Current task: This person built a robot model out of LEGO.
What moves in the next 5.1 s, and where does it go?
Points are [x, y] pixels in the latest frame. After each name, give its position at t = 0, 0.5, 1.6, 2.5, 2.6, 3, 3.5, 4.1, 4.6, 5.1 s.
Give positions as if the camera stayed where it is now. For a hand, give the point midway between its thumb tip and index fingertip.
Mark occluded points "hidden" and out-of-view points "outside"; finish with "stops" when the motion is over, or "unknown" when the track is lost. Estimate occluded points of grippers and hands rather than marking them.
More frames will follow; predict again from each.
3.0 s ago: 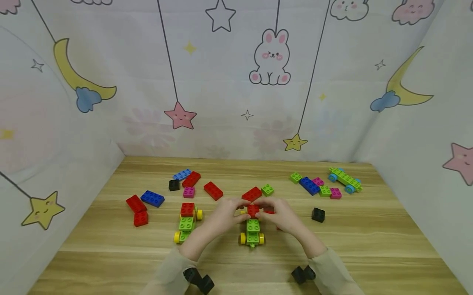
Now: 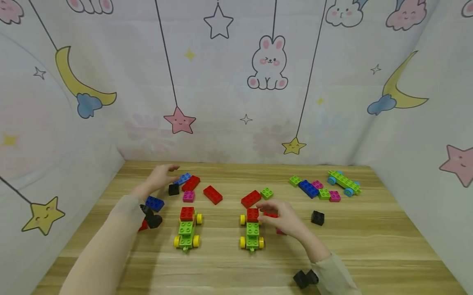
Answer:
light blue flat LEGO plate: [182, 179] [182, 179] [183, 178] [183, 164] [183, 162] [193, 162] [223, 185] [248, 225] [252, 250] [251, 269]
left hand: [177, 171] [179, 175] [180, 177] [180, 164] [181, 163] [191, 163] [221, 185] [244, 223] [248, 248] [243, 268]
right hand: [252, 210] [252, 210] [252, 211] [255, 209] [256, 208] [258, 208] [257, 208] [254, 223] [257, 250] [256, 269]

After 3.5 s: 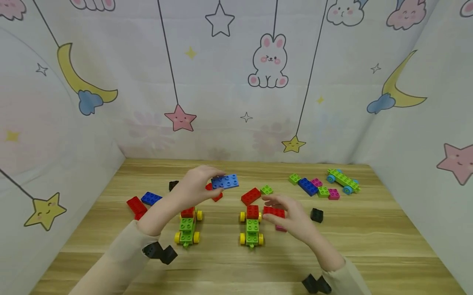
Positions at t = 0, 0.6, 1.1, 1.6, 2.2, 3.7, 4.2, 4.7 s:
light blue flat LEGO plate: [225, 182] [248, 221] [252, 246] [251, 265] [251, 281] stops
left hand: [221, 182] [244, 220] [248, 244] [243, 264] [242, 279] stops
right hand: [257, 205] [254, 219] [257, 246] [256, 265] [255, 280] [258, 272] [271, 216] [270, 203]

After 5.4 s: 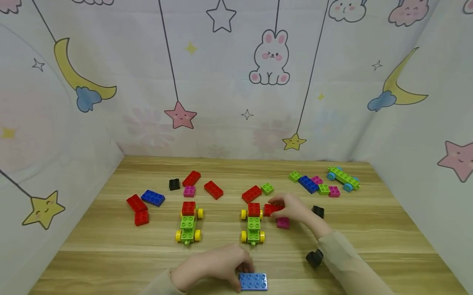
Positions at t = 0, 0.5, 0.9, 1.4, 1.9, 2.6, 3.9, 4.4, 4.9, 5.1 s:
red 2x4 LEGO brick: [274, 210] [275, 210] [275, 210] [279, 198] [294, 202] [273, 258] [269, 279] stops
right hand: [265, 207] [264, 209] [263, 207] [270, 197] [282, 202] [261, 256] [255, 277] stops

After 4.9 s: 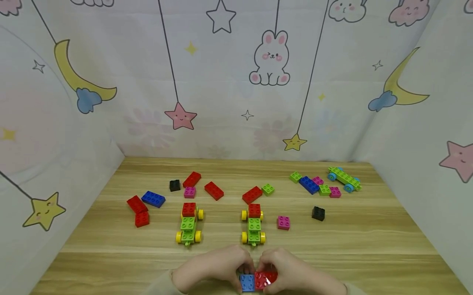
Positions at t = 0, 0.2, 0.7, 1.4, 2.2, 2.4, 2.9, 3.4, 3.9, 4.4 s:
left hand: [244, 281] [243, 281] [243, 281] [244, 281] [246, 251] [246, 230] [248, 190] [253, 177] [253, 178] [255, 185]

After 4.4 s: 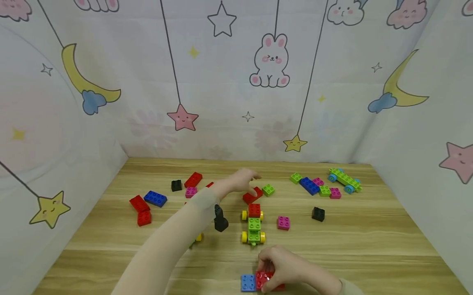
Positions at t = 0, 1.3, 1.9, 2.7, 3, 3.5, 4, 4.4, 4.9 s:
red 2x4 LEGO brick: [253, 195] [252, 194] [252, 193] [251, 181] [252, 171] [254, 164] [253, 174] [255, 195] [247, 230]
left hand: [256, 185] [253, 190] [252, 192] [250, 178] [252, 170] [252, 163] [254, 175] [256, 196] [249, 230]

